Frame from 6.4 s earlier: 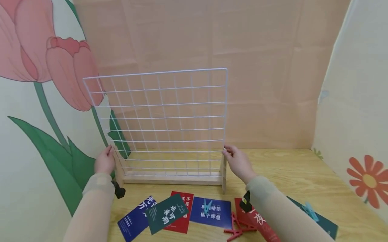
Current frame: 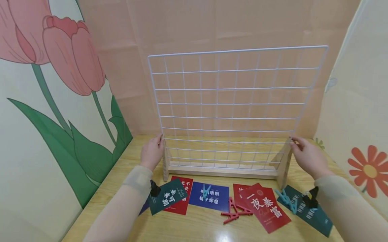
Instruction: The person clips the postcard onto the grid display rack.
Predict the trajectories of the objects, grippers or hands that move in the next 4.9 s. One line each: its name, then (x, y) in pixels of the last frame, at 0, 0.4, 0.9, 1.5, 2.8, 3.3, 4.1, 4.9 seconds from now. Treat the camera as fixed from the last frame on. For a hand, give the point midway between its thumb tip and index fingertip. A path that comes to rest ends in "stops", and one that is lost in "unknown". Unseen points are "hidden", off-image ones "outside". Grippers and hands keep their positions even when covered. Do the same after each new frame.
left hand: (171, 136) (171, 137) (171, 136) (169, 137) (170, 172) (170, 178) (180, 187) (182, 187)
right hand: (298, 140) (299, 140) (299, 140) (303, 138) (266, 180) (254, 203) (248, 211) (253, 215)

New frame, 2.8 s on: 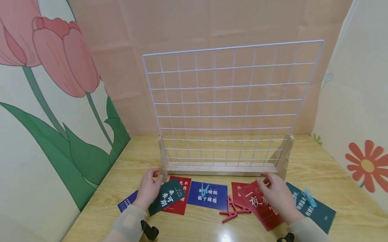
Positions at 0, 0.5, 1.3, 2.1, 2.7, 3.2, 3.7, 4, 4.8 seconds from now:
dark green postcard reading 未来可期: (166, 197) (166, 197) (166, 197) (169, 202) (170, 203) (170, 203) (169, 204) (168, 204) (162, 204)
red clothespin: (243, 209) (243, 209) (243, 209) (244, 210) (244, 210) (243, 210) (244, 208) (246, 205) (249, 204)
left hand: (168, 172) (168, 178) (179, 187) (181, 187) (184, 187) (185, 190) (186, 190) (184, 189) (174, 178)
right hand: (265, 178) (253, 201) (247, 210) (252, 213) (249, 212) (244, 213) (245, 211) (249, 208) (252, 207)

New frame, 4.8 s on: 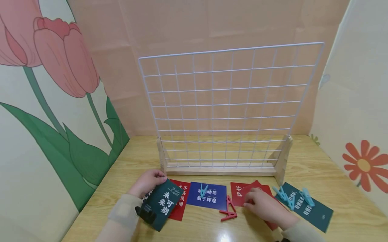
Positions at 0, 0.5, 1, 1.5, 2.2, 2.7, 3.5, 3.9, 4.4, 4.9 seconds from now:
dark green postcard reading 未来可期: (162, 204) (171, 200) (172, 198) (173, 198) (173, 198) (174, 197) (174, 188) (171, 178) (170, 162) (167, 142)
red clothespin: (248, 204) (249, 206) (244, 193) (243, 193) (242, 195) (241, 194) (234, 182) (229, 173) (222, 161) (212, 142)
left hand: (174, 179) (172, 177) (171, 178) (172, 178) (171, 177) (171, 177) (168, 170) (166, 162) (163, 146) (159, 127)
right hand: (251, 207) (250, 201) (249, 194) (248, 193) (246, 197) (246, 196) (239, 181) (235, 171) (228, 160) (218, 143)

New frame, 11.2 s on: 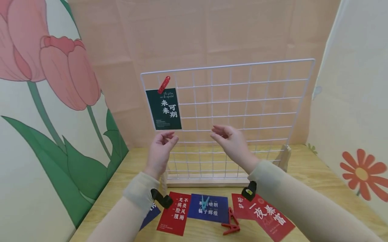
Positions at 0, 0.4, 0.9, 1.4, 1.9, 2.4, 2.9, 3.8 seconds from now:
left hand: (182, 135) (189, 150) (196, 167) (200, 180) (203, 190) (203, 198) (202, 201) (183, 197)
right hand: (218, 131) (225, 149) (236, 163) (248, 175) (257, 186) (276, 194) (302, 195) (313, 205)

